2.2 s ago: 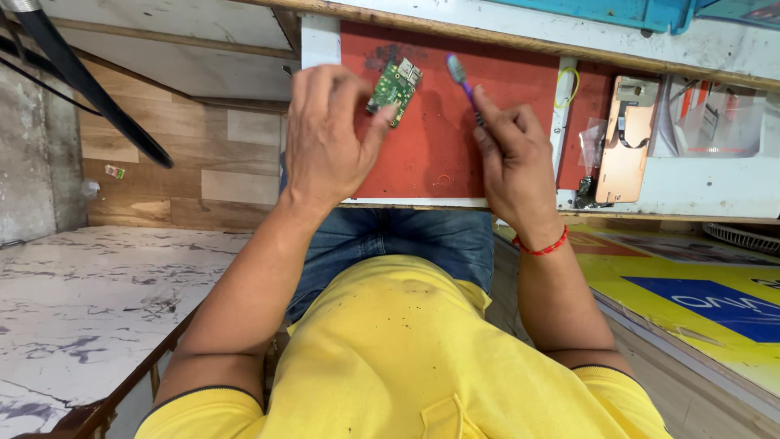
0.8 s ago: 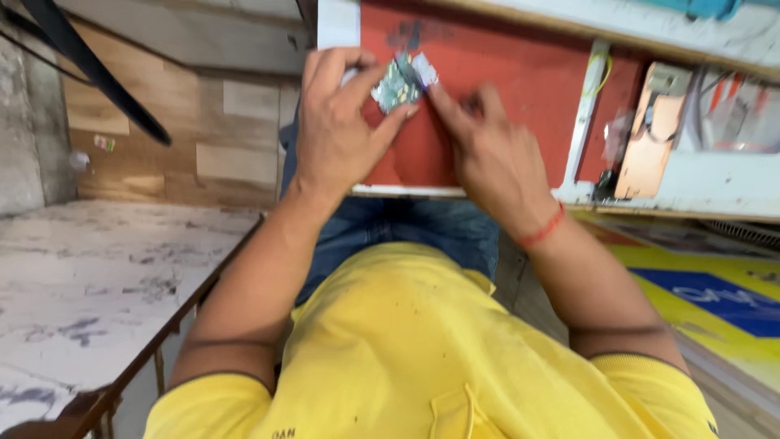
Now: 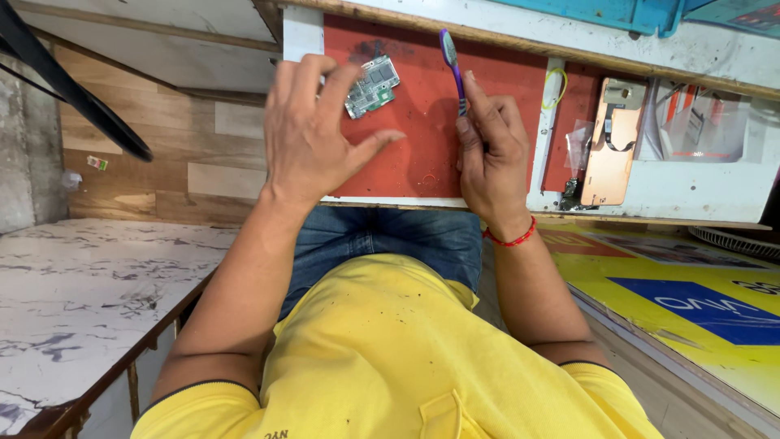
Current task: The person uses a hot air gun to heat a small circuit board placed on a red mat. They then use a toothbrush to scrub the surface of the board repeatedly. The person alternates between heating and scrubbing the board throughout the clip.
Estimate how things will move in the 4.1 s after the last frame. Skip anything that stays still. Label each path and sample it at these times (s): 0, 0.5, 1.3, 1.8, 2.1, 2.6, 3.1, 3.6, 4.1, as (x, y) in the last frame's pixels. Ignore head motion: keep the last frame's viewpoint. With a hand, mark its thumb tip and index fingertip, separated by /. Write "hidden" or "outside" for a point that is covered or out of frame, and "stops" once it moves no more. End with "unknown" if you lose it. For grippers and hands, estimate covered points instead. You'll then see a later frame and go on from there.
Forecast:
small green circuit board: (372, 87) (373, 92) (363, 102) (361, 106) (360, 107) (363, 108) (362, 107) (362, 112) (369, 112)
purple toothbrush: (457, 73) (406, 90) (380, 113) (367, 129) (368, 125) (385, 121) (365, 126) (394, 111) (410, 104)
left hand: (395, 132)/(361, 81) (369, 128)/(347, 75) (355, 133)/(325, 88) (352, 137)/(322, 100) (352, 138)/(320, 96) (355, 144)/(324, 108) (354, 143)/(319, 99) (347, 145)/(329, 105) (352, 146)/(338, 106)
right hand: (458, 115)/(462, 69) (425, 147)/(394, 98) (407, 151)/(384, 106) (415, 163)/(380, 118) (407, 154)/(376, 117) (414, 165)/(380, 123) (406, 167)/(365, 125) (419, 169)/(387, 124) (435, 167)/(404, 118)

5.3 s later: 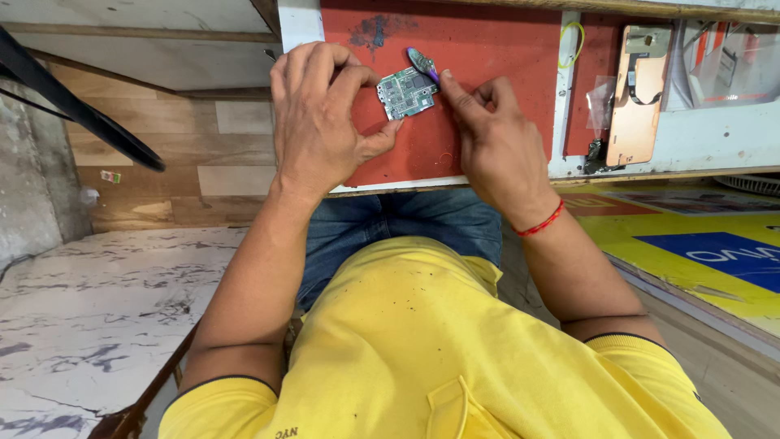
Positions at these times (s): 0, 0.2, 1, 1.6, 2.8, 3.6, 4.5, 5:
purple toothbrush: (436, 78) (432, 81) (438, 94) (408, 115) (405, 101) (427, 76) (427, 78) (508, 66)
left hand: (393, 127)/(370, 85) (392, 126)/(372, 87) (389, 130)/(370, 93) (390, 128)/(368, 90) (399, 113)/(375, 67) (393, 121)/(378, 77) (391, 119)/(374, 78) (316, 22)/outside
right hand: (462, 132)/(432, 90) (461, 135)/(428, 96) (469, 137)/(438, 94) (455, 141)/(423, 104) (452, 117)/(408, 67) (449, 124)/(413, 83) (449, 130)/(415, 93) (508, 65)/(517, 14)

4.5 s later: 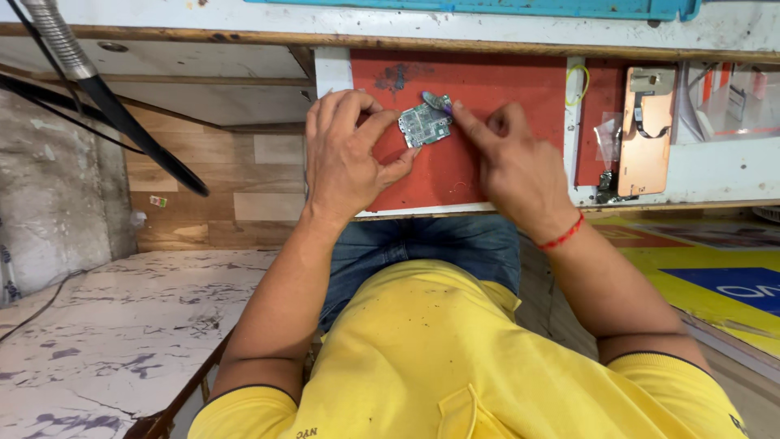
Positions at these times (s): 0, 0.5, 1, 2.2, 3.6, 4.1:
small green circuit board: (425, 123) (432, 125) (432, 125) (438, 137) (439, 133) (456, 123)
purple toothbrush: (452, 111) (535, 98) (540, 129) (534, 98) stops
black hot air gun: hidden hidden hidden (327, 168) (354, 178) (364, 171)
left hand: (417, 150)/(400, 111) (348, 61)/outside unknown
right hand: (474, 161)/(440, 125) (534, 98)/(543, 49) (505, 151)/(547, 103) (477, 135)/(455, 103) (462, 136)/(448, 104) (480, 128)/(469, 96)

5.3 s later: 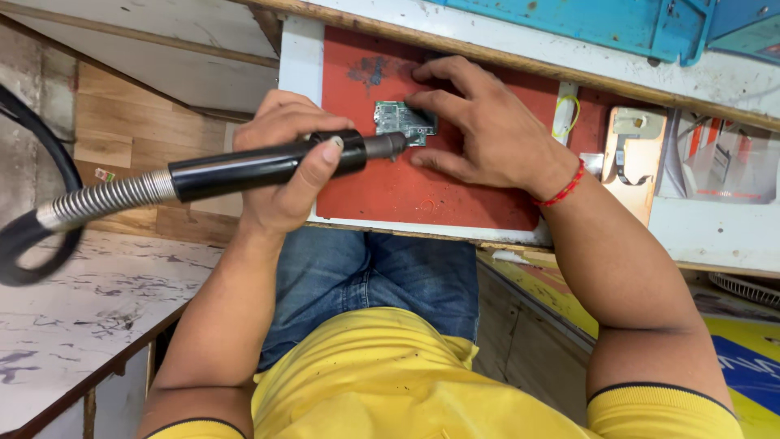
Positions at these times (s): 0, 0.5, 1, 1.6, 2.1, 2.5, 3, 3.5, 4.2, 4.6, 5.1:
black hot air gun: (278, 165) (277, 153) (276, 146) (292, 161) (289, 156) (287, 163) (283, 154) (279, 145) (290, 154) (280, 152) (275, 152)
left hand: (330, 138)/(331, 118) (336, 131)/(335, 107) (340, 132)/(338, 107) (352, 143)/(347, 112) (353, 141)/(347, 112) (345, 140)/(342, 117) (346, 136)/(341, 109) (345, 133)/(339, 106) (360, 149)/(353, 117) (345, 138)/(341, 112) (343, 137)/(339, 114)
right hand: (422, 162)/(414, 103) (431, 153)/(417, 102) (442, 135)/(422, 88) (436, 132)/(420, 94) (449, 135)/(437, 97) (431, 147)/(421, 98) (438, 140)/(426, 90) (434, 143)/(424, 92) (441, 137)/(428, 100) (444, 138)/(431, 93) (433, 146)/(422, 98)

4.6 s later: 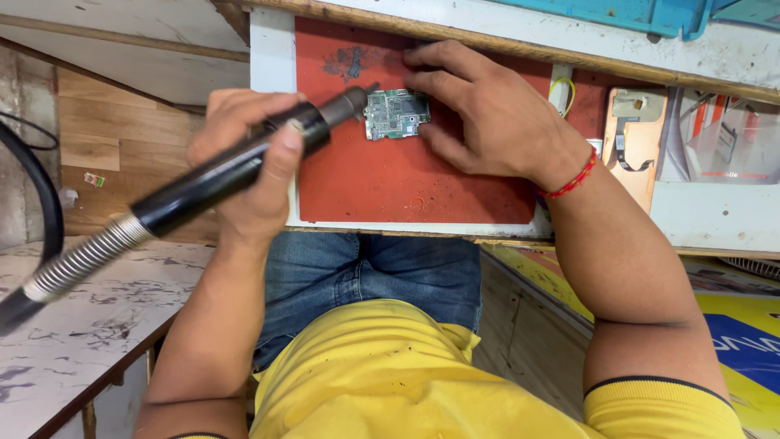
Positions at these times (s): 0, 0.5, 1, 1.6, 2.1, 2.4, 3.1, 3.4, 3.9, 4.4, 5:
small green circuit board: (397, 113) (395, 115) (393, 116) (388, 128) (386, 126) (385, 128) (383, 128) (384, 124) (387, 125) (389, 127) (399, 117)
black hot air gun: (241, 165) (236, 165) (234, 167) (253, 180) (255, 177) (244, 166) (245, 172) (265, 189) (266, 188) (255, 181) (235, 167)
left hand: (311, 145)/(308, 114) (310, 143)/(307, 116) (301, 138)/(298, 116) (316, 153)/(310, 122) (325, 158)/(314, 123) (322, 152)/(311, 119) (317, 157)/(309, 127) (324, 162)/(318, 128) (328, 165)/(319, 132) (322, 162)/(315, 128) (302, 144)/(298, 114)
right hand: (428, 134)/(410, 85) (416, 143)/(400, 91) (414, 144)/(399, 92) (415, 149)/(394, 97) (425, 134)/(412, 97) (425, 135)/(411, 97) (425, 136)/(410, 99) (425, 135)/(411, 97) (429, 133)/(417, 98) (428, 133)/(419, 100) (429, 131)/(420, 93)

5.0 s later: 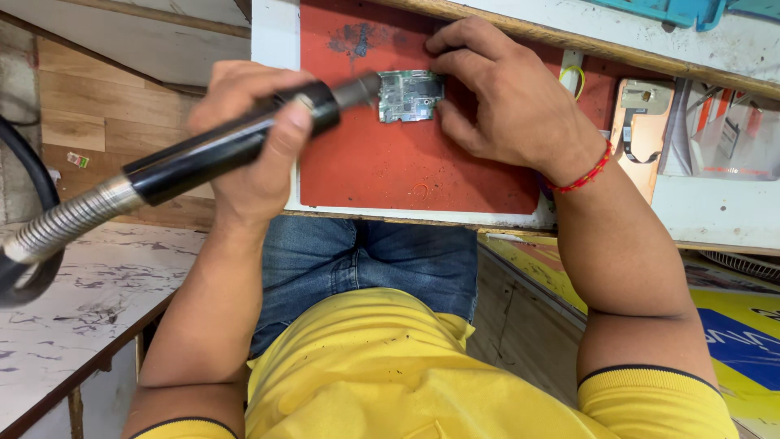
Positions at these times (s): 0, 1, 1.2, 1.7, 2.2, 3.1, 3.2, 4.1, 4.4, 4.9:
small green circuit board: (411, 95) (412, 94) (413, 101) (412, 94) (404, 105) (397, 108) (398, 104) (409, 102) (403, 108) (384, 126)
black hot air gun: (244, 139) (265, 153) (249, 142) (250, 149) (263, 156) (280, 160) (265, 144) (250, 143) (290, 167) outside
left hand: (315, 116)/(310, 86) (323, 123)/(315, 96) (325, 117)/(316, 91) (322, 122)/(315, 101) (330, 131)/(321, 100) (344, 135)/(332, 100) (342, 131)/(330, 96) (328, 132)/(321, 100) (363, 156)/(335, 100) outside
right hand: (441, 111)/(434, 70) (431, 124)/(416, 68) (432, 126)/(417, 74) (431, 124)/(420, 69) (425, 131)/(410, 78) (435, 121)/(423, 80) (433, 117)/(427, 79) (426, 131)/(412, 73) (394, 165)/(378, 81) (404, 85)/outside

